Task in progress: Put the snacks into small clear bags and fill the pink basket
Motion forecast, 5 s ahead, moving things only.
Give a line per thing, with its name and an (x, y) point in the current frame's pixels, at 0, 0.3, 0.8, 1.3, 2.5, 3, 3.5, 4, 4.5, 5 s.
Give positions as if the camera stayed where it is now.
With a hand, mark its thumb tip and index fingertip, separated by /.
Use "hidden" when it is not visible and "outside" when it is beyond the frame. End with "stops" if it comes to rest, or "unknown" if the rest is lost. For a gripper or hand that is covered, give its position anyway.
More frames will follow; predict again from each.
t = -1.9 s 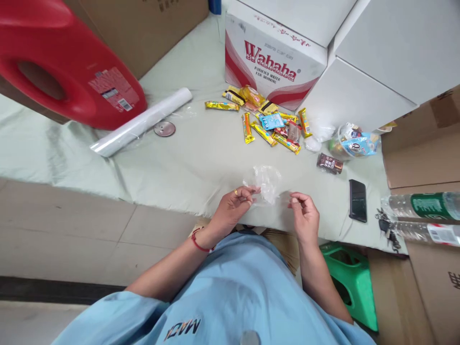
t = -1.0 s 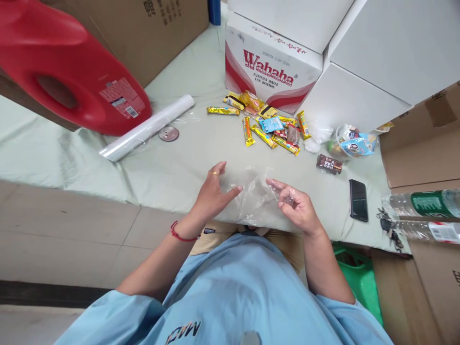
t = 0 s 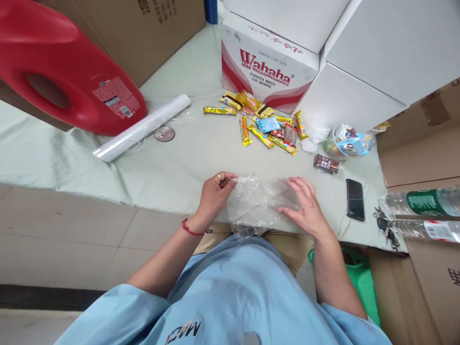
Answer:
clear plastic wrap sheet: (255, 203) (252, 201) (247, 198) (270, 197) (259, 189) (259, 195) stops
red-edged brown snack packet: (289, 135) (289, 135) (289, 135) (289, 135) (289, 135) (291, 130) (250, 173) (246, 177) (240, 180) (240, 180)
light blue snack packet: (268, 125) (268, 125) (268, 125) (268, 125) (268, 125) (268, 125) (268, 125) (268, 125) (264, 122) (256, 174)
left hand: (238, 180)/(238, 180) (234, 179)/(232, 186) (213, 168)/(214, 165) (241, 197)/(248, 187) (233, 183)/(237, 167) stops
right hand: (277, 208)/(283, 185) (273, 184)/(270, 185) (279, 176)/(279, 187) (300, 173)/(297, 169) (295, 175)/(294, 168) (284, 137)/(292, 133) (262, 185)/(253, 172) (260, 178)/(256, 173) (269, 124)/(267, 119) (258, 170)/(253, 170)

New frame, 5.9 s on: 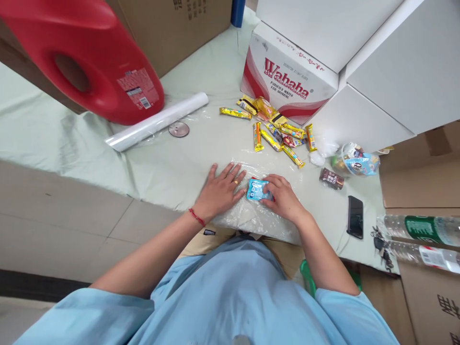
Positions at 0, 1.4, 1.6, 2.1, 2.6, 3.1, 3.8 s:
clear plastic wrap sheet: (262, 203) (262, 203) (262, 203) (262, 203) (261, 197) (260, 185) (256, 182)
light blue snack packet: (259, 190) (263, 190) (264, 192) (270, 189) stops
left hand: (246, 189)/(248, 173) (246, 189)/(248, 173) (246, 189)/(249, 173) (238, 189)/(244, 173) (220, 220)/(228, 216) (235, 171)/(233, 174) (235, 169)/(233, 172)
right hand: (263, 200)/(263, 193) (261, 199)/(259, 182) (262, 200)/(259, 182) (268, 209)/(270, 184) (279, 239)/(275, 227) (291, 184)/(289, 186) (279, 171)/(272, 172)

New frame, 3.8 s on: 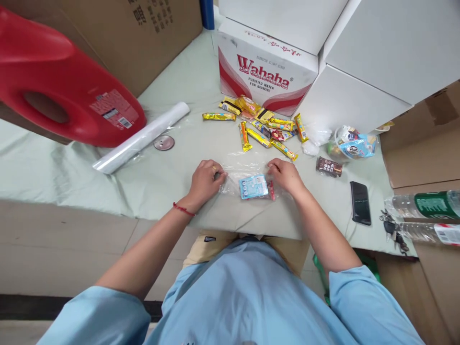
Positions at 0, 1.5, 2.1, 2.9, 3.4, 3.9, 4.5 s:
clear plastic wrap sheet: (250, 182) (251, 183) (261, 182) (263, 184) (261, 181) (260, 186) (250, 182)
light blue snack packet: (254, 187) (262, 188) (266, 187) (263, 187) (262, 189) stops
left hand: (224, 174)/(223, 177) (198, 203)/(207, 204) (260, 199)/(268, 192) (262, 197)/(267, 186) (262, 197)/(267, 187) (263, 197)/(268, 187) (258, 197)/(264, 190)
right hand: (269, 168)/(264, 170) (271, 184)/(275, 189) (272, 183)/(278, 190) (264, 167)/(268, 160) (267, 164)/(271, 163) (271, 173)/(269, 174) (267, 202)/(264, 187)

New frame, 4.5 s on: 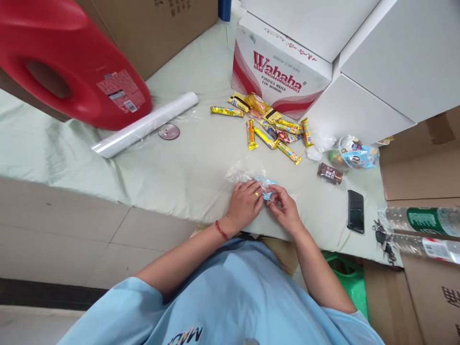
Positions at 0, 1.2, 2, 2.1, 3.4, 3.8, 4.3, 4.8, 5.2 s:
clear plastic wrap sheet: (253, 181) (258, 187) (263, 190) (262, 190) (250, 181) (247, 183) (271, 194) (291, 205) (328, 186)
red-edged brown snack packet: hidden hidden hidden hidden hidden hidden (270, 194) (290, 204) (328, 185)
light blue snack packet: (267, 188) (258, 187) (258, 187) (257, 187) (250, 181) (247, 182) (275, 202) (290, 216) (325, 193)
left hand: (260, 196)/(266, 190) (227, 178)/(232, 165) (234, 182)/(231, 177) (237, 184)/(237, 183) (258, 209)/(265, 200) (240, 219)/(249, 214) (249, 209)/(249, 203) (255, 209)/(253, 207) (208, 180)/(209, 180)
right hand: (269, 202)/(267, 188) (259, 203)/(252, 190) (259, 203)/(252, 192) (260, 203)/(251, 192) (257, 176)/(255, 178) (237, 185)/(251, 178) (281, 193)/(280, 191) (302, 205)/(300, 199) (332, 184)/(335, 187)

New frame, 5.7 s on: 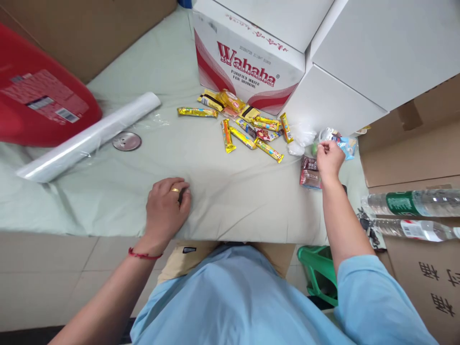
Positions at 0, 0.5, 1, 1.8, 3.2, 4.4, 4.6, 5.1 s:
crumpled clear plastic wrap sheet: (304, 134) (299, 133) (257, 179) (234, 193) (242, 189) (241, 191) (237, 196) (234, 194)
left hand: (188, 190)/(192, 187) (188, 190)/(192, 188) (232, 193)/(230, 186) (233, 199)/(231, 199) (230, 196)/(230, 202) (219, 193)/(223, 192) (226, 194)/(222, 183) (225, 197)/(220, 199)
right hand: (321, 147)/(318, 145) (305, 123)/(304, 124) (266, 179)/(268, 179) unknown

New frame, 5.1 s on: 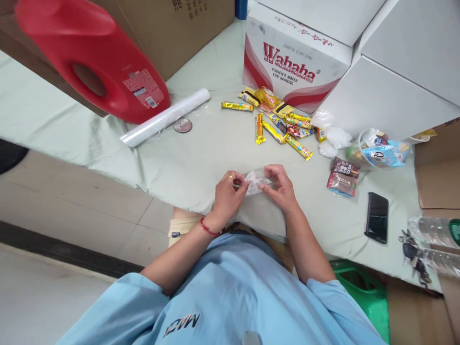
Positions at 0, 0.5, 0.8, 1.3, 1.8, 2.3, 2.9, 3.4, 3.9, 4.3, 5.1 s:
crumpled clear plastic wrap sheet: (257, 181) (266, 174) (265, 183) (269, 177) (277, 191) (261, 189) (265, 182) (261, 180) (260, 188) (264, 189) (258, 188)
left hand: (248, 181)/(243, 182) (249, 177)/(242, 178) (259, 179)/(249, 175) (253, 182)/(250, 181) (264, 177)/(258, 180) (253, 173)/(246, 178) (229, 155)/(226, 165) (238, 166)/(234, 172) (268, 185)/(263, 190) (275, 202)/(276, 205) (267, 202)/(267, 205)
right hand: (259, 185)/(264, 172) (285, 171)/(284, 171) (279, 173)/(279, 175) (286, 169)/(287, 170) (288, 168)/(288, 169) (282, 181)/(278, 177) (311, 194)/(312, 196) (296, 206)/(291, 201) (281, 231)/(273, 223) (278, 196)/(279, 190) (283, 187)/(284, 190)

